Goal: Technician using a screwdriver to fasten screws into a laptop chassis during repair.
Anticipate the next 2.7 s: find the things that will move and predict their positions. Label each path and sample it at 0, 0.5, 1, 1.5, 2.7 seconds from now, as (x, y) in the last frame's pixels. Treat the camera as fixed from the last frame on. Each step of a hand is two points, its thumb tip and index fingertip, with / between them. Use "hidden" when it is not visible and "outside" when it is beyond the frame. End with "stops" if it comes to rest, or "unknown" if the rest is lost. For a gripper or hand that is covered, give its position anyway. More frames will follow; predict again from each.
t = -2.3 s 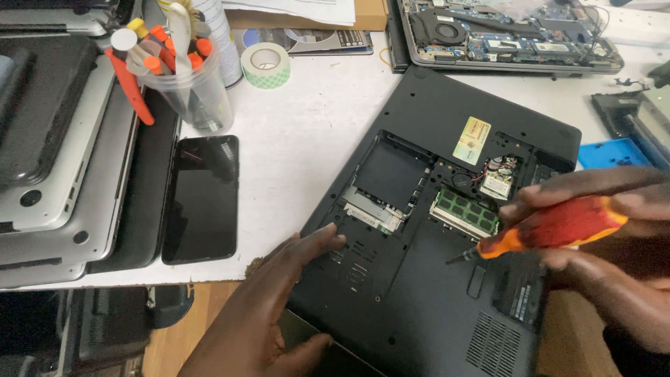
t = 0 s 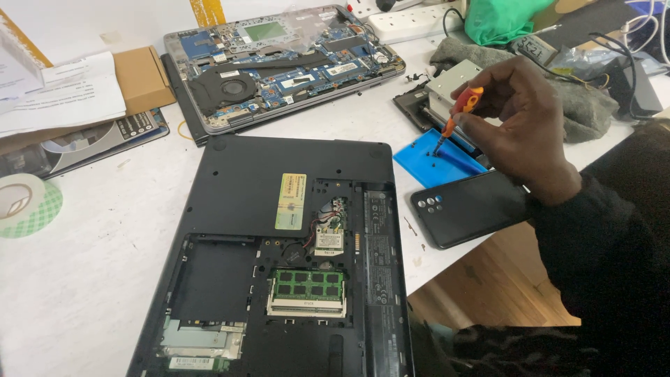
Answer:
red and orange screwdriver: (461, 110) (462, 108) (454, 135) (283, 312) (253, 299)
right hand: (454, 112)/(474, 88) (454, 111)/(474, 87) (452, 145)/(485, 98) (283, 327)/(261, 295) (280, 312)/(246, 255)

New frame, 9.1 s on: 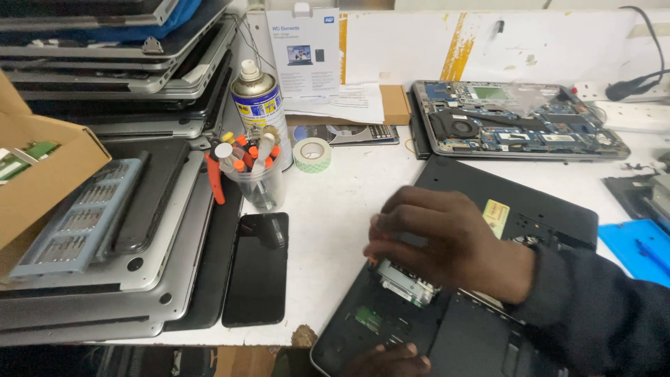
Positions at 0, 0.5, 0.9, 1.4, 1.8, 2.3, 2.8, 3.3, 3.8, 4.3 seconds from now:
red and orange screwdriver: (374, 254) (389, 254) (396, 249) (395, 244) (389, 248) (395, 247) (385, 253) (386, 256) (395, 253) (385, 259)
left hand: outside/(431, 364) outside/(419, 358) outside/(401, 356) outside/(386, 337) outside/(387, 340) outside/(388, 340) outside/(391, 342) outside/(391, 342) outside/(392, 346) outside/(392, 349)
right hand: (371, 255)/(377, 238) (386, 253)/(394, 246) (385, 261)/(390, 242) (387, 247)/(406, 233) (374, 264)/(387, 239) (380, 257)/(396, 238) (384, 253)/(385, 241) (384, 260)/(384, 245) (379, 269)/(399, 245) (380, 264)/(386, 244)

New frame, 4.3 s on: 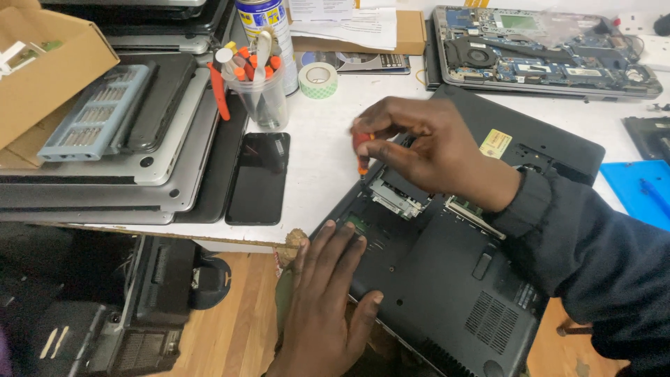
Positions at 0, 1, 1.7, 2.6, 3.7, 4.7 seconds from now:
red and orange screwdriver: (362, 150) (367, 150) (361, 147) (362, 151) (371, 147) outside
left hand: (375, 291)/(366, 240) (375, 293)/(366, 241) (375, 293)/(366, 241) (375, 293)/(366, 241) (377, 296)/(367, 242) (371, 260)/(367, 221)
right hand: (357, 153)/(365, 136) (351, 157)/(367, 145) (358, 163)/(360, 135) (356, 165)/(363, 142) (361, 162)/(373, 140) outside

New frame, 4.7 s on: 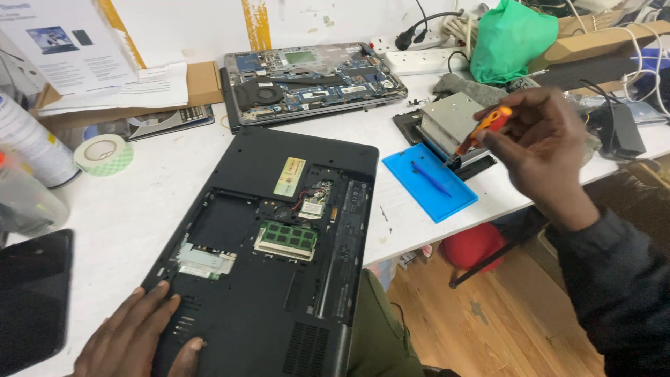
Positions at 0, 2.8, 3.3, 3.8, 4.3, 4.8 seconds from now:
red and orange screwdriver: (485, 128) (451, 136) (456, 136) (456, 135) (366, 136) (131, 221)
right hand: (480, 136)/(506, 108) (449, 142)/(457, 118) (452, 142)/(461, 118) (452, 142)/(463, 117) (367, 147)/(363, 121) (139, 229)/(123, 198)

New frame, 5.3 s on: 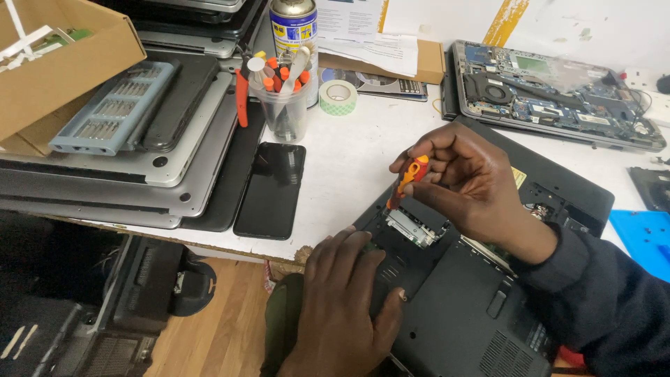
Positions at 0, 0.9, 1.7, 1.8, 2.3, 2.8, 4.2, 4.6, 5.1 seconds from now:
red and orange screwdriver: (409, 179) (416, 178) (413, 177) (413, 176) (409, 183) (398, 179) (405, 188) (397, 186) (411, 188)
left hand: (398, 288)/(384, 257) (398, 288)/(387, 253) (396, 288)/(387, 257) (397, 288)/(388, 257) (397, 289)/(387, 256) (397, 288)/(388, 257) (398, 291)/(389, 259) (398, 291)/(390, 259) (385, 262)/(367, 219)
right hand: (407, 189)/(413, 159) (411, 190)/(420, 159) (410, 185)/(416, 159) (410, 184)/(417, 158) (408, 192)/(407, 164) (385, 198)/(392, 161) (398, 202)/(406, 176) (382, 209)/(391, 177) (412, 197)/(417, 177)

